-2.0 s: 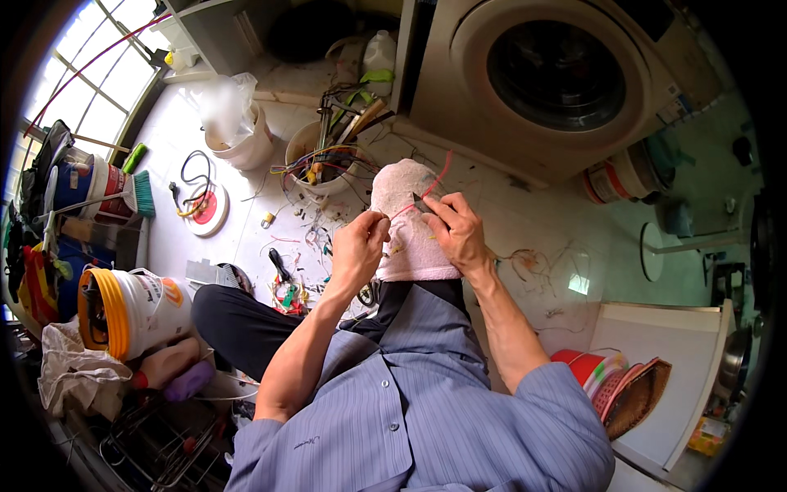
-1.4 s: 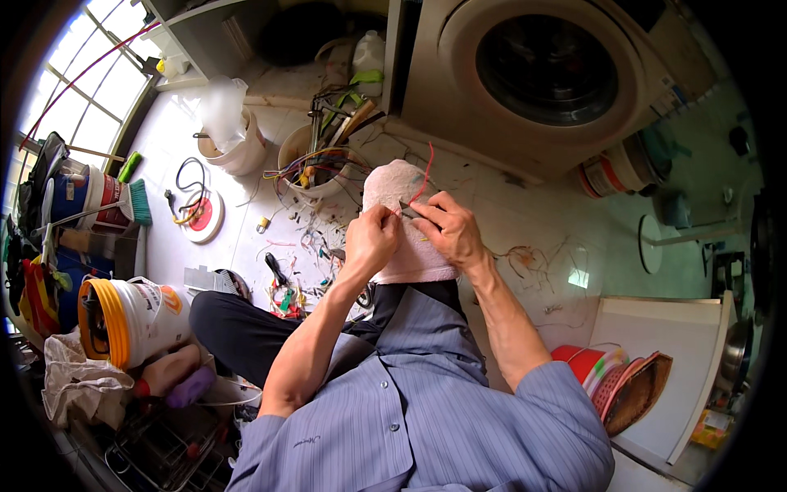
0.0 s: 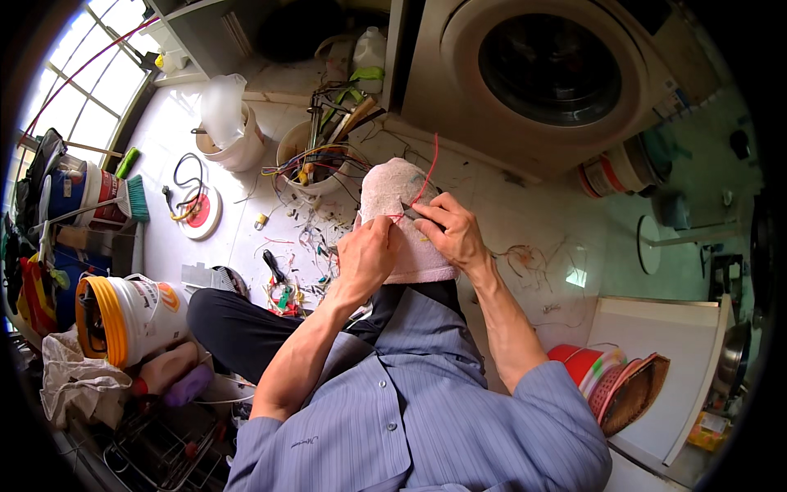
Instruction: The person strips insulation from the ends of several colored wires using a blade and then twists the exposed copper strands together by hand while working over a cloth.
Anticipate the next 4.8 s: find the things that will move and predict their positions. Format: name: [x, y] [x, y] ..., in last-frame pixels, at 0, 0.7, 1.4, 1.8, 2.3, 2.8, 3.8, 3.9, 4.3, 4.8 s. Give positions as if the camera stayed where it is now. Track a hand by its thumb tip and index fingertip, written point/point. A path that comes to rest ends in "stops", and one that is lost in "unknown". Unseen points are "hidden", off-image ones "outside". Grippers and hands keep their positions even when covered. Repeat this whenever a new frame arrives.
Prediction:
metal utility blade: [411, 212] [414, 209] [413, 216] [415, 216] [423, 206] [421, 212] [413, 215] [414, 217] [412, 218] [453, 218]
long red wire: [422, 191] [408, 209] [409, 209] [407, 214] [401, 224] [404, 223] [403, 215] [399, 225] [391, 234] [363, 284]
left hand: [393, 229]/[388, 228] [378, 244]/[376, 246] [385, 236]/[387, 245] [377, 255]/[373, 262] [368, 263]/[371, 271] [396, 246]/[384, 231] [393, 237]/[392, 238] [393, 244]/[391, 247] [381, 254]/[379, 255] [373, 265]/[372, 269]
right hand: [420, 224]/[417, 208] [422, 222]/[423, 206] [423, 230]/[420, 213] [422, 228]/[421, 213] [428, 220]/[428, 205] [426, 221]/[428, 206] [418, 228]/[418, 212] [420, 228]/[420, 211] [418, 230]/[418, 214] [436, 220]/[438, 202]

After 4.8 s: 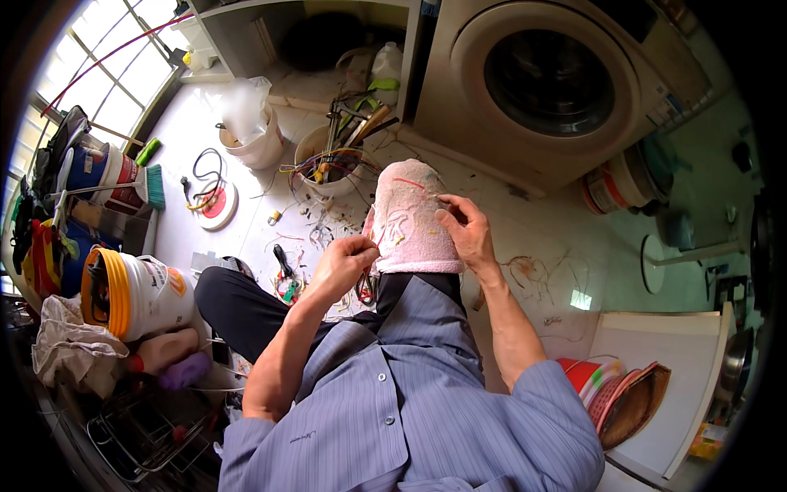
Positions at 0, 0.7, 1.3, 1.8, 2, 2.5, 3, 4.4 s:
metal utility blade: [455, 213] [441, 200] [420, 210] [415, 216] [417, 217] [411, 221] [416, 216] [404, 222]
long red wire: [368, 271] [404, 250] [388, 219] [386, 225] [383, 225] [388, 228] [393, 224] [385, 230]
left hand: [378, 253]/[377, 258] [392, 255]/[395, 244] [368, 232]/[378, 235] [365, 236]/[372, 238] [363, 234]/[374, 238] [371, 248]/[372, 247] [380, 240]/[383, 242] [373, 241]/[375, 239]
right hand: [439, 214]/[441, 198] [418, 209]/[417, 211] [390, 222]/[387, 223] [385, 224]/[382, 227] [385, 227]/[383, 229] [382, 229]/[381, 232] [388, 228]/[386, 228] [382, 234]/[383, 235]

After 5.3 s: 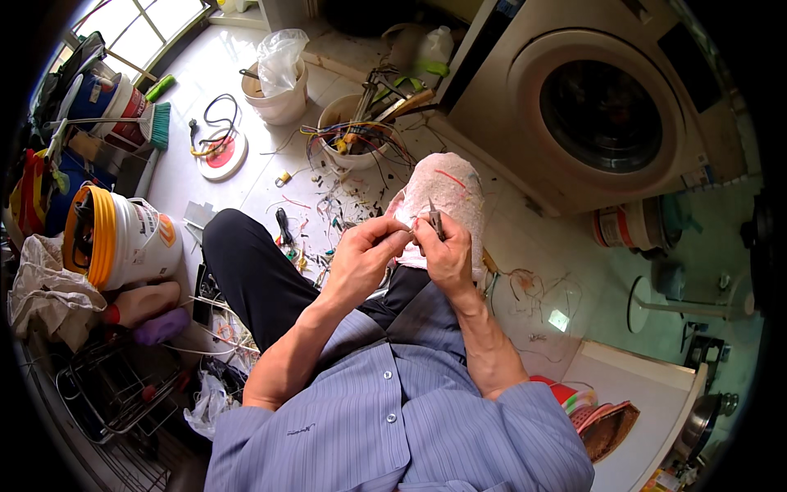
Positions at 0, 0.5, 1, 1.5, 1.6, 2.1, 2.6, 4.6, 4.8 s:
metal utility blade: [435, 221] [438, 204] [410, 218] [412, 216] [416, 213] [400, 162] [483, 126] [446, 208] [447, 207]
long red wire: [412, 231] [368, 230] [366, 227] [370, 226] [375, 223] [353, 175] [462, 156] [447, 190] [450, 189]
left hand: [405, 238]/[410, 239] [336, 200]/[349, 201] [328, 204]/[337, 199] [353, 229]/[358, 214] [353, 231]/[356, 224] [311, 200]/[321, 197] [422, 201]/[422, 207] [421, 216]/[423, 216] [418, 225]/[421, 222]
right hand: [421, 221]/[420, 235] [412, 211]/[410, 212] [385, 233]/[385, 235] [388, 229]/[388, 231] [392, 227]/[392, 224] [387, 170]/[386, 166] [482, 146]/[483, 133] [450, 219]/[452, 201] [451, 219]/[453, 201]

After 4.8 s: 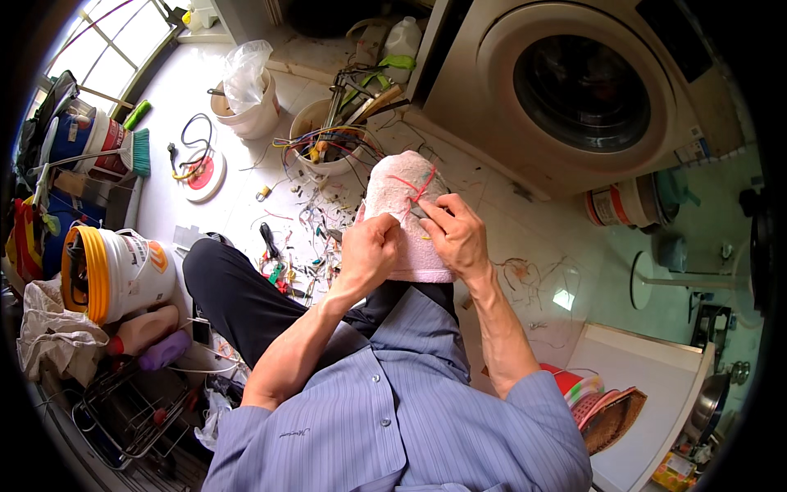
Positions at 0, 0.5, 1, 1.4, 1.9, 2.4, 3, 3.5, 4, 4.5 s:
metal utility blade: [419, 212] [417, 219] [414, 220] [424, 215] [417, 211] [508, 165] [416, 198] [496, 153] [436, 190] [422, 214]
long red wire: [421, 192] [421, 196] [420, 197] [423, 195] [413, 200] [423, 196] [405, 208] [422, 195] stops
right hand: [425, 223]/[425, 204] [428, 231]/[424, 213] [424, 230]/[421, 213] [428, 229]/[429, 210] [426, 211]/[419, 196] [476, 163]/[473, 168] [415, 206]/[410, 202] [463, 160]/[461, 159] [434, 201]/[442, 179] [428, 229]/[430, 209]

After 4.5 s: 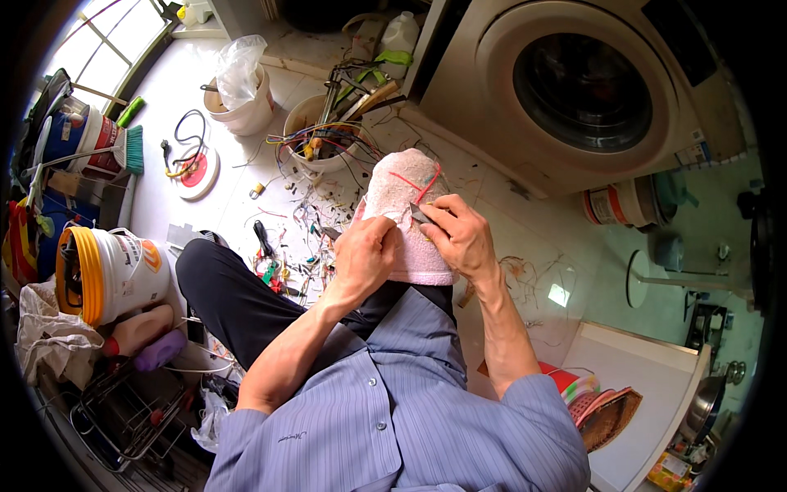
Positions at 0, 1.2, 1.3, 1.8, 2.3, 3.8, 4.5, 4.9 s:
metal utility blade: [419, 214] [421, 211] [421, 211] [455, 221] [410, 211] [479, 174] [452, 185] [428, 197]
long red wire: [423, 193] [421, 195] [422, 195] [423, 197] [405, 220] [420, 201] [407, 190] [403, 204]
left hand: [392, 232]/[392, 228] [384, 237]/[384, 240] [383, 239]/[383, 242] [387, 240]/[388, 241] [388, 242]/[389, 246] [379, 240]/[378, 243] [367, 209]/[367, 212] [381, 221]/[381, 188]
right hand: [425, 229]/[427, 209] [424, 223]/[427, 206] [424, 224]/[428, 206] [438, 226]/[442, 207] [430, 206]/[421, 199] [456, 172]/[454, 172] [438, 186]/[437, 183] [420, 200]/[433, 201]

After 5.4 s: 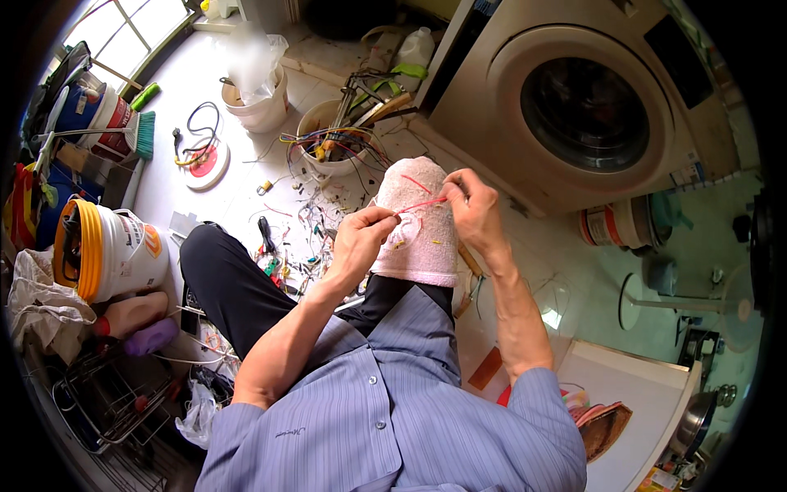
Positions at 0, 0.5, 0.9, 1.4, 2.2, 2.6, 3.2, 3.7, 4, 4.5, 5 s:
metal utility blade: [462, 189] [429, 205] [429, 211] [449, 209] [454, 201] [438, 214] [449, 235] [440, 241] [432, 240] [449, 234] [446, 236]
long red wire: [421, 204] [406, 221] [413, 222] [421, 221] [423, 218] [421, 219] [426, 213] [427, 223] stops
left hand: [396, 219]/[400, 221] [397, 227]/[399, 220] [407, 230]/[409, 235] [412, 225]/[411, 236] [405, 231]/[404, 239] [408, 225]/[408, 233] [408, 220]/[418, 226] [413, 234]/[416, 237] [413, 240]/[410, 241] [409, 233]/[412, 242] [413, 242]/[411, 242]
right hand: [445, 186]/[447, 184] [420, 212]/[425, 206] [417, 214]/[420, 209] [429, 208]/[432, 204] [435, 198]/[440, 192] [432, 214]/[436, 200] [430, 229]/[433, 223] [426, 239]/[430, 234] [433, 235]/[440, 233] [431, 231]/[430, 230] [427, 235]/[432, 239]

